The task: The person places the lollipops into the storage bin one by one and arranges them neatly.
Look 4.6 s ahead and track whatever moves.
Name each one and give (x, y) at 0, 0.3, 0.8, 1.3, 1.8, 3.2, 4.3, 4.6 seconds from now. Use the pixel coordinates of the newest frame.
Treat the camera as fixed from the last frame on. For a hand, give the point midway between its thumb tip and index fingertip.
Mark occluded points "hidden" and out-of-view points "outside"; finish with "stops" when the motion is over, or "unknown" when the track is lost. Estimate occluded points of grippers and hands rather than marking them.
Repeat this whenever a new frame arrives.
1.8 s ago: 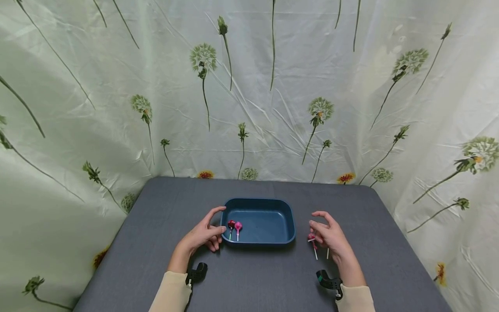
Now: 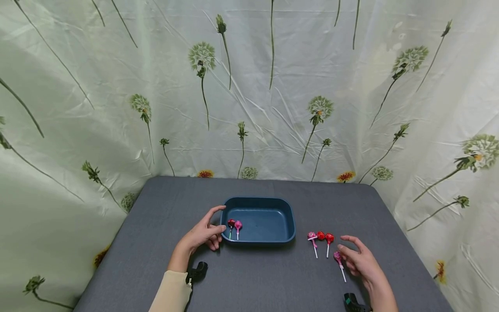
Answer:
pink lollipop: (339, 261) (339, 261) (339, 260) (339, 260) (331, 248) (284, 218) (260, 216) (255, 217)
right hand: (339, 244) (336, 250) (335, 256) (335, 256) (327, 244) (279, 214) (255, 213) (250, 214)

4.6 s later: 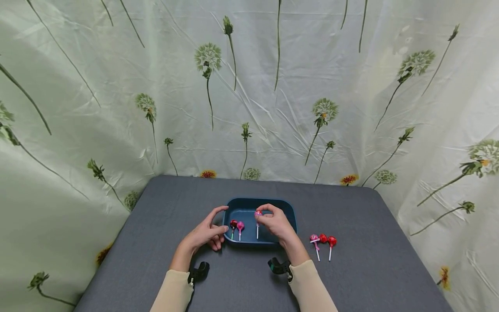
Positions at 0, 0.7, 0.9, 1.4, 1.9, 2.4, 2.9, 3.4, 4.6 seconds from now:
pink lollipop: (258, 218) (249, 223) (248, 223) (248, 225) stops
right hand: (253, 215) (244, 220) (244, 221) (244, 223) (244, 224) (244, 222) (250, 214) (264, 206) (286, 209)

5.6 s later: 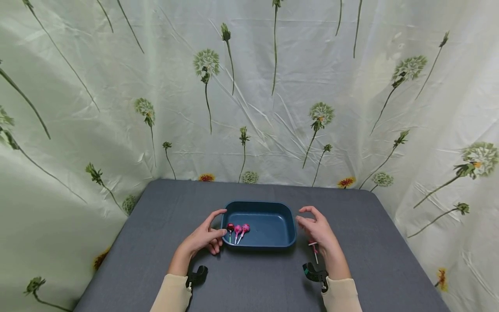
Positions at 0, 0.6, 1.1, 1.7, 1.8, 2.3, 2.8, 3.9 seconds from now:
right hand: (296, 216) (306, 219) (317, 224) (330, 232) (331, 233) (334, 240) (329, 243) (329, 243)

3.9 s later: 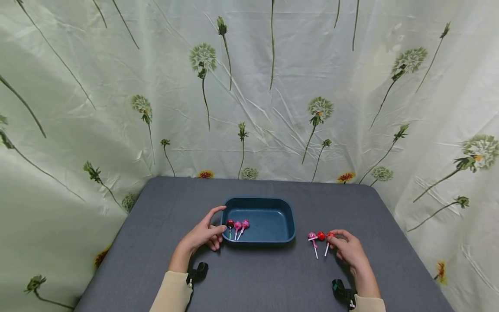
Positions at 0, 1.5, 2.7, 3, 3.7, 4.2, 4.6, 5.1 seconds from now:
red lollipop: (329, 240) (295, 217) (270, 217) (267, 217) (260, 218) (256, 220) (253, 222) (252, 224)
right hand: (328, 238) (293, 214) (267, 215) (263, 215) (256, 216) (252, 218) (250, 221) (248, 224)

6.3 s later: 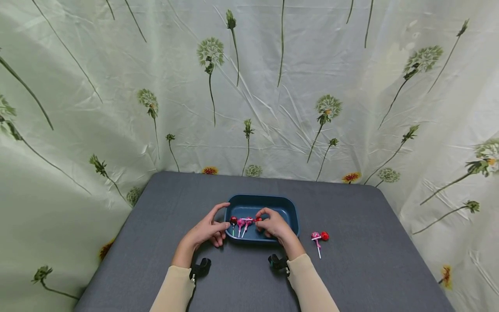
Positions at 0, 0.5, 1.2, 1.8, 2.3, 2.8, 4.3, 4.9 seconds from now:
right hand: (253, 222) (254, 219) (262, 209) (275, 206) (284, 206) (295, 207) (322, 223) (323, 232)

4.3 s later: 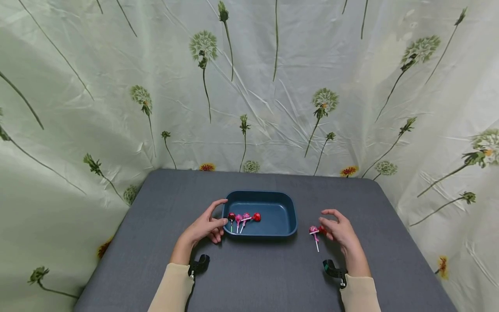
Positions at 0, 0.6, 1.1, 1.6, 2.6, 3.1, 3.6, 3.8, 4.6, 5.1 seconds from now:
red lollipop: (321, 230) (321, 230) (320, 232) (321, 233) (319, 219) (312, 213) (299, 209) (294, 208) (281, 209) (275, 210)
right hand: (319, 217) (320, 226) (319, 230) (319, 229) (318, 216) (310, 209) (297, 205) (291, 205) (278, 205) (271, 207)

